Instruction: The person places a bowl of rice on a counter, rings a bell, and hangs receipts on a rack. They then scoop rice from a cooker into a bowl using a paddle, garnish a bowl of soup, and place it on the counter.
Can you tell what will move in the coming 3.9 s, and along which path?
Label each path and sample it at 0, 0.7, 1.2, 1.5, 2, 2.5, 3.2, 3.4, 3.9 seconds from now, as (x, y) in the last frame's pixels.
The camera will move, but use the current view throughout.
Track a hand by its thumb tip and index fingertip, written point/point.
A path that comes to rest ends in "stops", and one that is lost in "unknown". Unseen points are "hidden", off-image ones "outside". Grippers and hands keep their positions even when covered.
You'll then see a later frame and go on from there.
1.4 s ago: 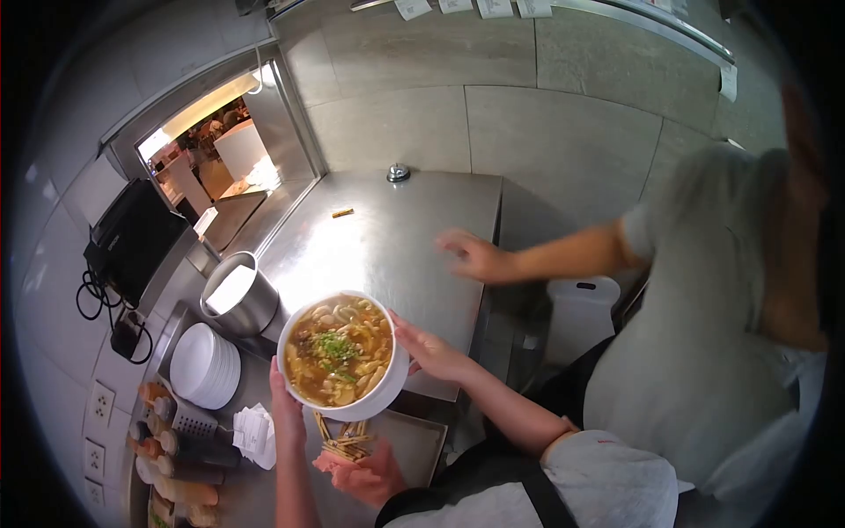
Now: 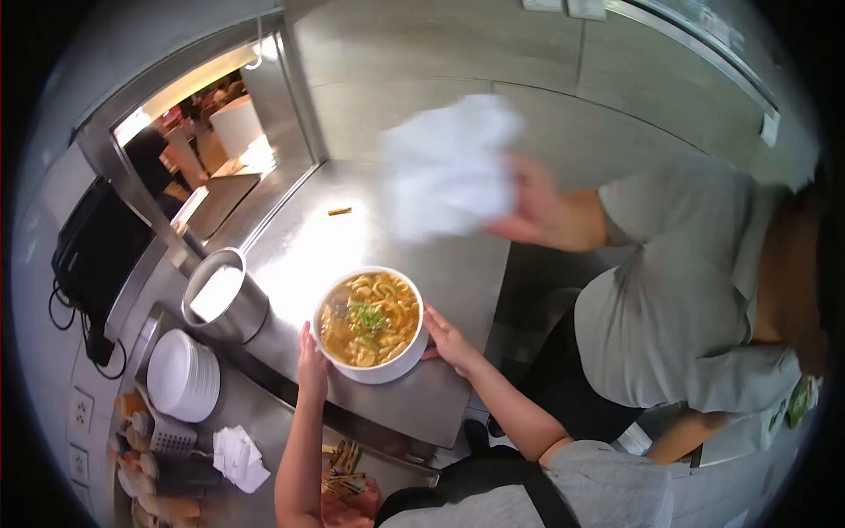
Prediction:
white bowl of noodle soup with saucer: (370, 322) (367, 314) (373, 302) stops
wooden clothespin: (339, 211) (339, 211) (364, 250) (349, 266) (387, 249) (392, 316) outside outside outside
left hand: (306, 332)/(308, 319) (304, 306)/(303, 305) (335, 251)/(343, 251) (310, 272)/(315, 272) (307, 266)/(307, 251) (294, 361)/(288, 342) outside outside outside
right hand: (423, 312)/(422, 297) (414, 287)/(408, 284) (413, 271)/(404, 275) (455, 248)/(453, 243) (602, 116)/(595, 98) (583, 114)/(590, 98) (439, 296)/(436, 273) (409, 444)/(393, 436) (347, 485)/(336, 483)

